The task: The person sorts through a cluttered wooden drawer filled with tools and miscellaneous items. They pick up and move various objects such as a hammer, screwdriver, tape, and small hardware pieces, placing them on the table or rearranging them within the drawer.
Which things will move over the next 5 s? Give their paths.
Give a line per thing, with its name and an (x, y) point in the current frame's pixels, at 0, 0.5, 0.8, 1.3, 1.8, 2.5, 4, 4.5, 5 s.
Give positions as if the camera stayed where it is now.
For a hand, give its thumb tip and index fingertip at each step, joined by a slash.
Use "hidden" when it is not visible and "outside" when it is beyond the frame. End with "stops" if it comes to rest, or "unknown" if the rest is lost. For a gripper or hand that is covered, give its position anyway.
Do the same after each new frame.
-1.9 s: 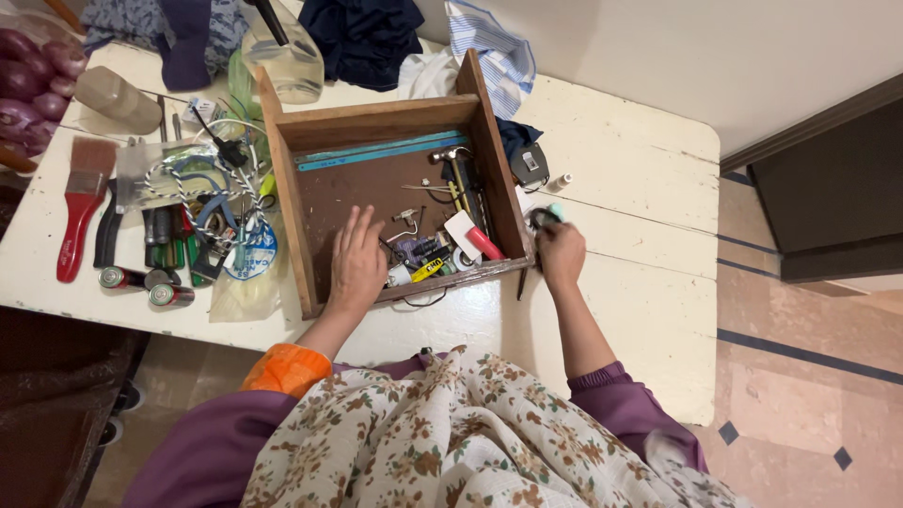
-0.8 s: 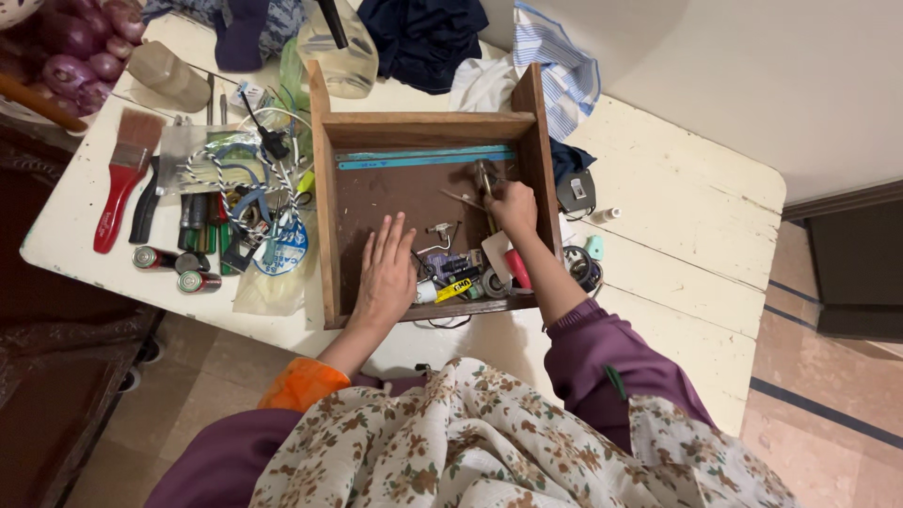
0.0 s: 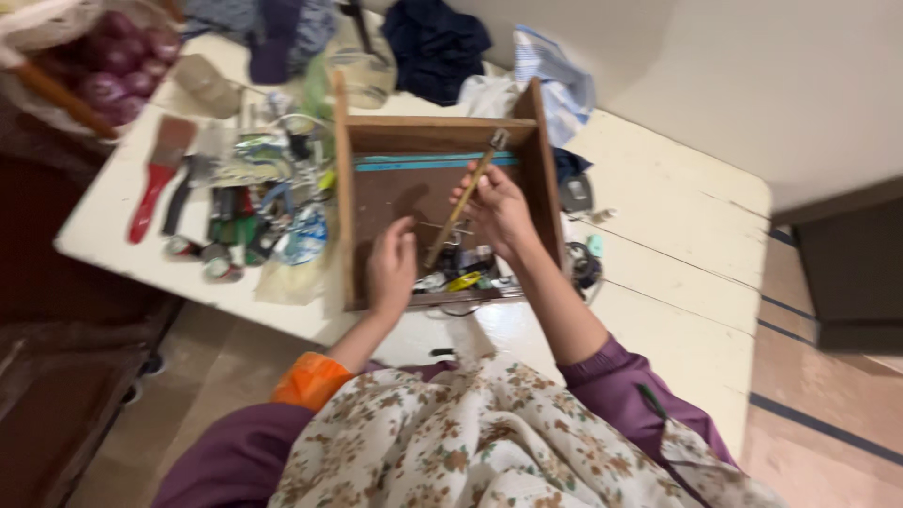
claw hammer with wooden handle: (464, 199) (337, 178) (231, 178) (117, 164) (129, 177) (138, 165) (151, 171) stops
red and blue business card with white back: (502, 264) (502, 264) (502, 264) (502, 264) (502, 264) (502, 264) (482, 253) (469, 232) (423, 241)
left hand: (409, 237)/(407, 221) (330, 217)/(333, 230) (231, 214)/(247, 228) (116, 185)/(115, 215) (162, 182)/(118, 204) (190, 190)/(142, 187) (397, 266)/(392, 252) (390, 258)/(392, 253) (412, 249)/(410, 232)
right hand: (482, 176)/(470, 167) (354, 187)/(342, 170) (385, 210)/(376, 206) (467, 229)/(462, 224) (298, 214)/(292, 209) (226, 238)/(213, 230) (476, 267)/(487, 241) (479, 239)/(477, 229) (445, 246)/(440, 237)

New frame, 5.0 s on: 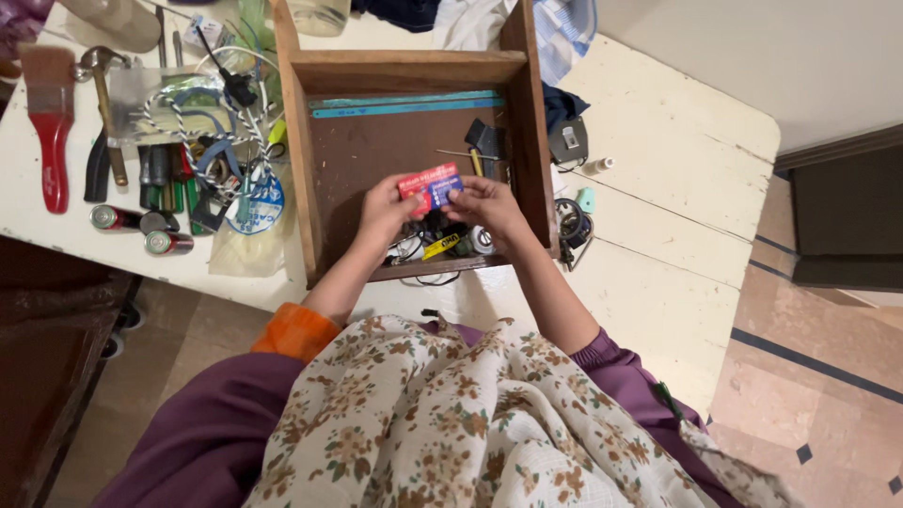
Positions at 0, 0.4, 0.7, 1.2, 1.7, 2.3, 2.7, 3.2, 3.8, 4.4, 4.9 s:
red and blue business card with white back: (430, 188) (371, 173) (335, 172) (361, 185) (491, 167) (583, 195) (578, 184) (584, 138) stops
yellow UHU glue tube: (440, 246) (440, 246) (431, 220) (470, 169) (534, 153) (599, 169) hidden hidden hidden hidden hidden
yellow and blue pen: (477, 164) (477, 164) (477, 164) (477, 164) (477, 164) (477, 164) (477, 164) (477, 164) (460, 169) (481, 138) (476, 155)
white plastic pipe fitting: (405, 248) (405, 248) (405, 248) (405, 248) (405, 248) (405, 248) (405, 248) (405, 248) (405, 248) (433, 215) (424, 193)
left hand: (419, 197)/(417, 178) (361, 184)/(349, 153) (324, 184)/(309, 158) (355, 206)/(338, 185) (471, 199)/(461, 173) (417, 208)/(406, 191) (409, 210)/(402, 196) (422, 226)/(411, 214) (421, 218)/(416, 210) (444, 235)/(428, 208) (427, 197)/(419, 176)
right hand: (456, 193)/(450, 183) (452, 249)/(448, 220) (447, 233)/(450, 215) (474, 179)/(460, 163) (516, 162)/(508, 150) (580, 183)/(586, 171) (598, 183)/(601, 169) (488, 186)/(494, 169) (468, 200)/(479, 190) (489, 166)/(484, 165) (483, 179)/(487, 176)

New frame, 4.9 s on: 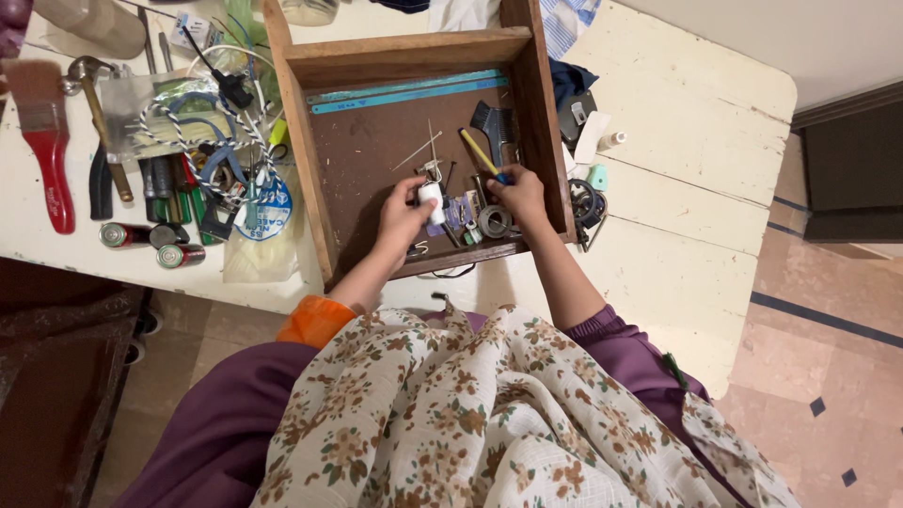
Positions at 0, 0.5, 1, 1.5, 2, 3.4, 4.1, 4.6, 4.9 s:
yellow and blue pen: (483, 157) (449, 156) (496, 142) (565, 148) (648, 163) (622, 193) stops
white plastic pipe fitting: (430, 202) (448, 186) (485, 182) (541, 196) (616, 201) (617, 222) stops
red thread spool: (524, 198) (524, 198) (524, 198) (524, 198) (524, 198) (506, 185) (476, 153) (451, 173) (441, 171)
left hand: (433, 203)/(425, 181) (443, 187)/(445, 160) (469, 188)/(469, 159) (478, 188)/(484, 166) (610, 194)/(615, 176) (387, 180)/(391, 151) (405, 195)/(405, 169) (424, 198)/(419, 164) (437, 200)/(422, 157)
right hand: (491, 180)/(494, 176) (474, 180)/(464, 165) (497, 177)/(485, 163) (570, 183)/(546, 172) (636, 189)/(634, 186) (512, 169)/(518, 162) (478, 161)/(483, 130) (451, 184)/(454, 157) (443, 187)/(448, 152)

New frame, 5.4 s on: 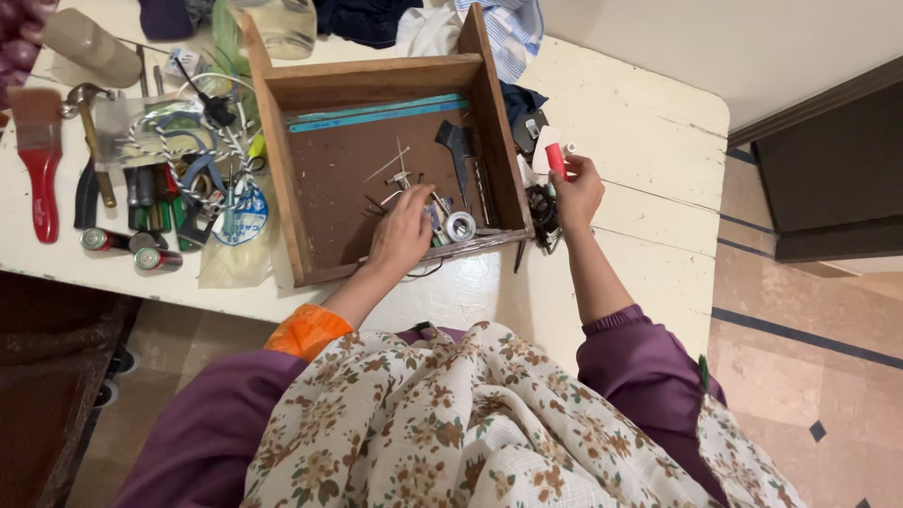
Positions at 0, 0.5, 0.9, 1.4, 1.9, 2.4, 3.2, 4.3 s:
black hair dye brush: (456, 148) (456, 148) (456, 141) (455, 149) (486, 163) (570, 276) (563, 276) (563, 276)
white tape roll: (460, 226) (460, 226) (460, 226) (460, 226) (460, 226) (460, 226) (461, 235) (559, 225)
left hand: (424, 220)/(426, 189) (410, 223)/(409, 188) (408, 224)/(405, 189) (409, 219)/(407, 191) (412, 218)/(413, 203) (411, 223)/(415, 217) (393, 224)/(399, 202) (400, 224)/(410, 217)
right hand: (554, 171)/(568, 158) (543, 146)/(549, 138) (463, 170)/(462, 167) (458, 166)/(457, 158) (485, 180)/(490, 182) (559, 273)/(561, 270) (458, 216)/(455, 198) (567, 227)/(574, 215)

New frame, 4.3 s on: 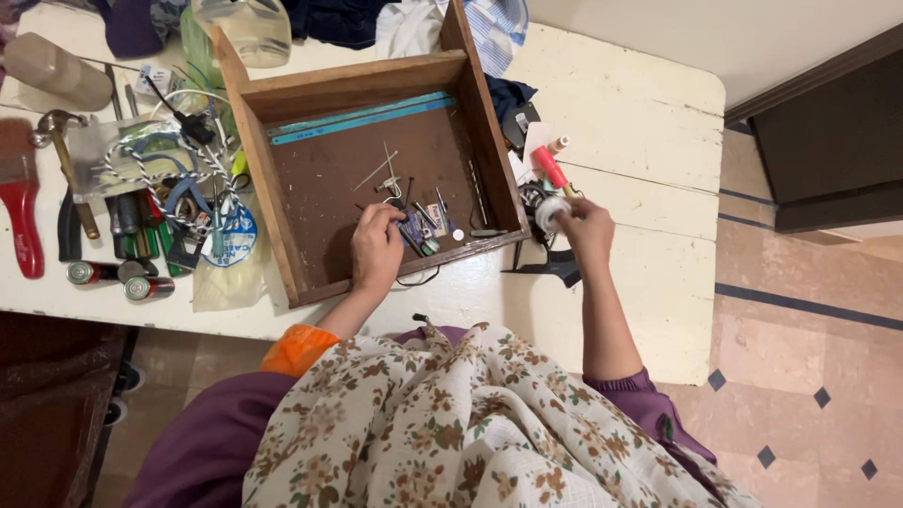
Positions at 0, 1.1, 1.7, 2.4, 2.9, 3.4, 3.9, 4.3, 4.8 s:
white tape roll: (552, 214) (539, 244) stops
bunch of metal bolts and screws: hidden (425, 217) (423, 211) (437, 218) (445, 204) (452, 191) (417, 180) (423, 179) (453, 191)
left hand: (389, 224)/(399, 217) (376, 227)/(382, 206) (377, 226)/(383, 205) (385, 223)/(387, 212) (363, 226)/(360, 200) (364, 224)/(364, 199) stops
right hand: (559, 215)/(566, 203) (425, 227)/(431, 210) (425, 202)/(419, 199) (439, 202)/(430, 193) (401, 240)/(413, 227) (444, 159)/(442, 169) (406, 191)/(422, 178) (417, 176)/(419, 179) (457, 158)/(440, 150)

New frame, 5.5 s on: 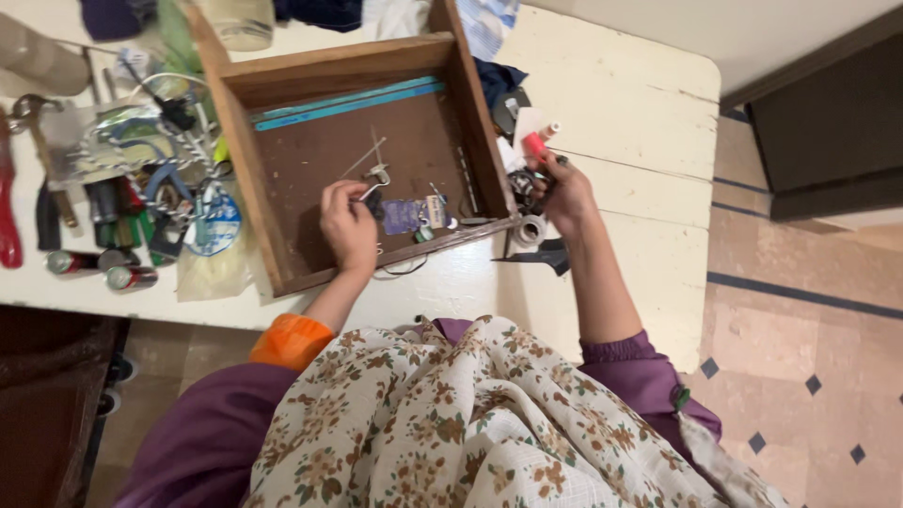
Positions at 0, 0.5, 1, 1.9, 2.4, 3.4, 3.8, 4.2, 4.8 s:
bunch of metal bolts and screws: (555, 165) (590, 165) (578, 154) (570, 168) stops
thin metal screw: hidden hidden hidden (346, 227) (373, 222) (583, 181) (570, 153) (578, 179) (578, 179)
left hand: (355, 204)/(361, 191) (351, 203)/(359, 191) (349, 206)/(357, 197) (299, 208)/(306, 189) (302, 221)/(308, 206) (316, 215)/(317, 196) (341, 206)/(331, 178) (334, 215)/(327, 184) (341, 221)/(336, 194)
right hand: (551, 157)/(540, 158) (587, 170)/(590, 159) (570, 165)/(582, 146) (411, 177)/(403, 166) (381, 216)/(374, 215) (582, 180)/(584, 179) (569, 151)/(573, 147) (452, 189)/(451, 190) (462, 190)/(461, 191)

